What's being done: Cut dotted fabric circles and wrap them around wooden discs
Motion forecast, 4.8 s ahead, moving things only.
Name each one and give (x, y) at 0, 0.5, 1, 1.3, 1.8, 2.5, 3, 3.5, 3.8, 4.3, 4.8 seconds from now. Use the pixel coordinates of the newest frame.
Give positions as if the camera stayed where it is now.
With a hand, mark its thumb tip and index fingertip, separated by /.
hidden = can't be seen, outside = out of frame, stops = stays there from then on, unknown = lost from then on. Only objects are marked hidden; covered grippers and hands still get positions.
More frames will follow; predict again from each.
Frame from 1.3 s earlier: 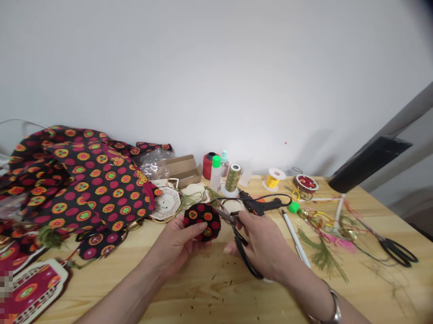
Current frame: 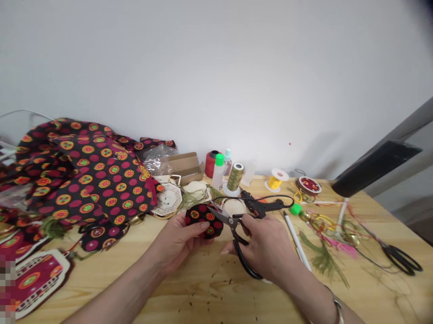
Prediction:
black dotted fabric circle: (204, 221) (200, 218) (200, 219) (199, 216) (201, 217) (204, 222) (205, 223) (218, 249) (214, 256) (218, 242) (219, 233)
black-handled scissors: (237, 229) (239, 229) (241, 228) (242, 227) (240, 228) (239, 229) (251, 221) (253, 224) (248, 228) (254, 219) (259, 216)
left hand: (212, 223)/(210, 213) (208, 220)/(207, 212) (208, 221)/(207, 212) (205, 218)/(204, 210) (207, 218)/(206, 210) (211, 224)/(211, 214) (211, 226)/(212, 215) (225, 258)/(228, 247) (218, 233)/(215, 239) (215, 225)/(218, 226) (224, 240)/(225, 231)
right hand: (225, 237)/(246, 237) (225, 238)/(249, 237) (226, 240)/(250, 237) (228, 231)/(249, 237) (226, 236)/(246, 236) (226, 237)/(246, 237) (236, 224)/(249, 229) (228, 240)/(242, 233) (227, 243)/(237, 239) (230, 231)/(243, 227) (231, 223)/(246, 223)

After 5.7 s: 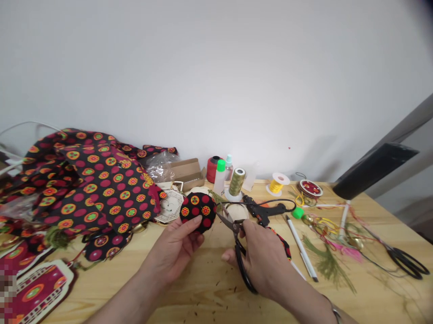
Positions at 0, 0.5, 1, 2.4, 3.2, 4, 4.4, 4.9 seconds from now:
black dotted fabric circle: (198, 212) (205, 219) (207, 219) (209, 221) (207, 219) (206, 219) (210, 223) (209, 223)
left hand: (202, 218)/(200, 214) (210, 224)/(207, 219) (213, 226)/(209, 219) (214, 227)/(212, 219) (212, 224)/(209, 218) (211, 223)/(210, 218) (214, 227)/(215, 223) (214, 228)/(215, 224)
right hand: (221, 248)/(241, 238) (222, 242)/(239, 237) (225, 243)/(240, 238) (224, 241)/(244, 241) (225, 240)/(248, 243) (229, 240)/(250, 241) stops

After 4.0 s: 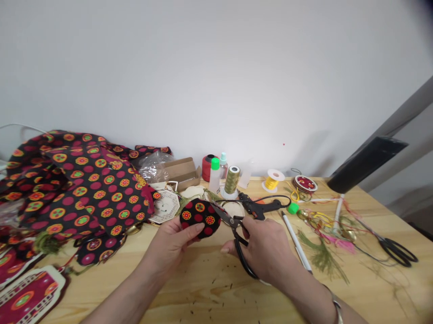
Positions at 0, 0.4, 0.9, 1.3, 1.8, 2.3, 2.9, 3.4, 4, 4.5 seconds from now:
black dotted fabric circle: (200, 219) (204, 222) (203, 222) (203, 223) (218, 250) (218, 258) (223, 238) (218, 246) (201, 226) (200, 223)
black-handled scissors: (237, 231) (238, 232) (238, 231) (242, 230) (248, 223) (244, 227) (253, 215) (249, 222) (242, 236) (236, 234)
left hand: (205, 223)/(205, 217) (208, 226)/(210, 222) (208, 227)/(210, 223) (209, 228)/(209, 221) (219, 262)/(228, 240) (216, 236)/(220, 244) (215, 234)/(219, 239) (223, 248)/(227, 239) (208, 227)/(208, 221) (206, 224)/(205, 218)
right hand: (224, 238)/(246, 238) (224, 238)/(244, 235) (225, 236)/(246, 237) (231, 229)/(251, 234) (224, 250)/(243, 237) (227, 249)/(239, 243) (231, 231)/(245, 229) (225, 237)/(239, 236) (227, 246)/(243, 245) (221, 247)/(239, 235)

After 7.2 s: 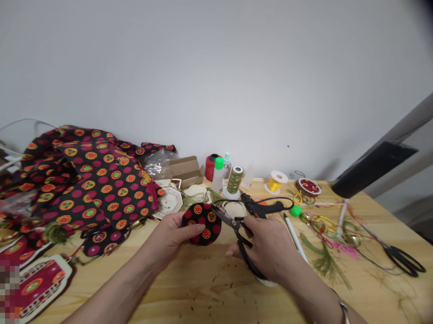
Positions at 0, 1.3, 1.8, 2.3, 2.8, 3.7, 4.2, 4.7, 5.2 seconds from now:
black dotted fabric circle: (202, 224) (203, 228) (211, 242) (218, 268) (220, 249) (220, 250) (224, 237) (223, 235) (212, 232)
black-handled scissors: (240, 232) (242, 232) (252, 216) (246, 227) (251, 216) (252, 217) (258, 212) stops
left hand: (207, 226)/(210, 219) (208, 231)/(211, 224) (216, 246)/(220, 236) (221, 280)/(230, 272) (216, 233)/(222, 240) (211, 223)/(220, 235) (221, 237)/(224, 240) (225, 246)/(227, 231) (220, 235)/(220, 226)
right hand: (227, 241)/(248, 238) (231, 238)/(251, 240) (228, 240)/(247, 236) (224, 256)/(240, 244) (230, 236)/(245, 230) (230, 239)/(244, 231) (235, 226)/(249, 223) (235, 225)/(248, 222) (230, 231)/(245, 222)

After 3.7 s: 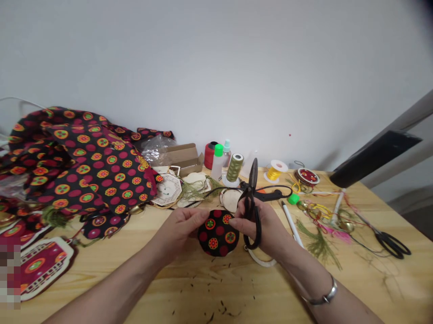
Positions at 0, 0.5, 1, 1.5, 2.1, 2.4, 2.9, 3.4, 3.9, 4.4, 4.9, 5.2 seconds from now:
black dotted fabric circle: (219, 233) (223, 222) (221, 219) (210, 216) (198, 204) (198, 204) (198, 204) (198, 204) (197, 204) (196, 203) stops
black-handled scissors: (250, 202) (256, 197) (256, 197) (255, 198) (237, 217) (231, 222) (229, 223) (229, 223) (229, 221) (230, 220) (231, 219) (233, 218)
left hand: (210, 208)/(218, 220) (219, 221)/(223, 225) (223, 230)/(225, 216) (218, 219)/(218, 211) (207, 206)/(205, 201) (207, 206)/(204, 202) (207, 207)/(203, 202) (208, 208)/(203, 204) (207, 208)/(204, 204) (205, 206)/(202, 202) stops
right hand: (229, 223)/(242, 216) (233, 211)/(248, 208) (233, 210)/(246, 207) (229, 215)/(244, 207) (221, 229)/(236, 223) (217, 235)/(232, 221) (216, 235)/(233, 224) (216, 232)/(235, 224) (214, 232)/(237, 225) (215, 230)/(238, 226) (220, 225)/(241, 225) (222, 222)/(242, 224)

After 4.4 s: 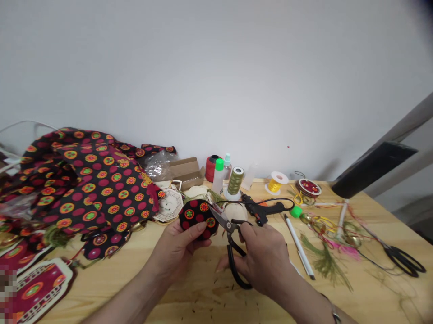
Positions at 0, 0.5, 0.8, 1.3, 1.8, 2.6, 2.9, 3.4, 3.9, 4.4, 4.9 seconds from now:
black dotted fabric circle: (198, 220) (197, 218) (197, 218) (198, 218) (203, 222) (205, 225) (205, 226) (203, 225) (202, 224) (203, 226) (217, 252)
black-handled scissors: (233, 238) (234, 236) (235, 236) (240, 230) (240, 235) (238, 236) (239, 236) (240, 235) (241, 234) (244, 232) (251, 226)
left hand: (208, 223)/(205, 218) (206, 222)/(204, 218) (207, 222)/(205, 217) (206, 223)/(204, 217) (211, 227)/(209, 221) (213, 230)/(211, 224) (213, 230)/(212, 223) (210, 230)/(211, 222) (208, 231)/(209, 225) (209, 232)/(210, 226) (225, 261)/(229, 248)
right hand: (218, 249)/(242, 243) (223, 243)/(245, 242) (225, 240)/(245, 241) (232, 236)/(249, 240) (228, 249)/(245, 239) (224, 249)/(245, 242) (226, 247)/(247, 243) (228, 246)/(250, 243) (228, 249)/(251, 242) (236, 238)/(254, 242) (227, 254)/(246, 241)

